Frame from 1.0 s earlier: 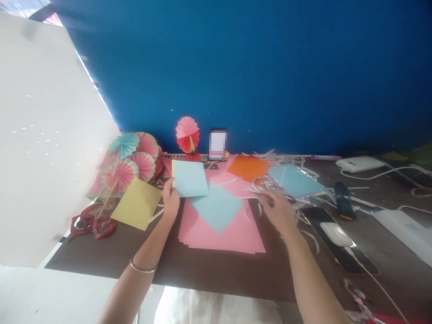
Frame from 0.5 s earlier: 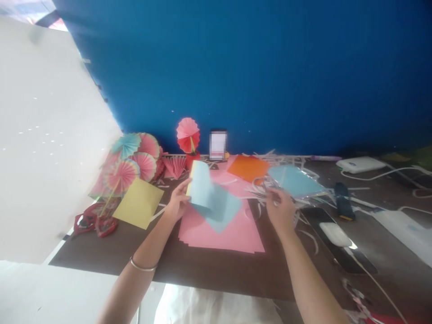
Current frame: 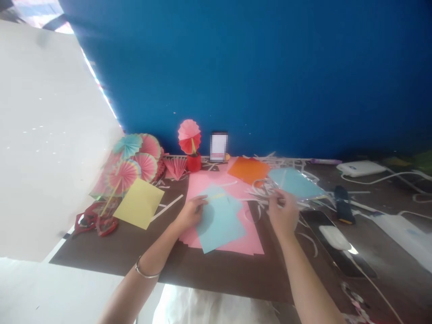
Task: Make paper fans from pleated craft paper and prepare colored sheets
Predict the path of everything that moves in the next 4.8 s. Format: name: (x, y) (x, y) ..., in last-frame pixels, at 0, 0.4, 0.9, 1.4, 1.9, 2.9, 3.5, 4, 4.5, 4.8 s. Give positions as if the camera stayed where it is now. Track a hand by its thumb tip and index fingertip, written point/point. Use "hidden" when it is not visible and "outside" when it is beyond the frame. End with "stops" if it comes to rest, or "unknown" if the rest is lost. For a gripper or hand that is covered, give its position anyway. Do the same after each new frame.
light blue paper square with yellow edge: (219, 223) (227, 231) stops
narrow pale tape strip: (167, 207) (167, 207) (186, 197) (211, 208) (209, 209) (200, 213) stops
left hand: (200, 207)/(209, 202) (188, 198)/(190, 191) (192, 195)/(191, 196) (217, 211)/(219, 212) (216, 212)/(217, 212) (216, 214)/(220, 215) (216, 215)/(217, 215) (212, 213)/(214, 214) (215, 215)/(216, 217) (217, 214)/(220, 216)
right hand: (276, 196)/(273, 190) (307, 198)/(298, 195) (243, 203)/(241, 201) (220, 211)/(220, 213) (221, 211)/(220, 216) stops

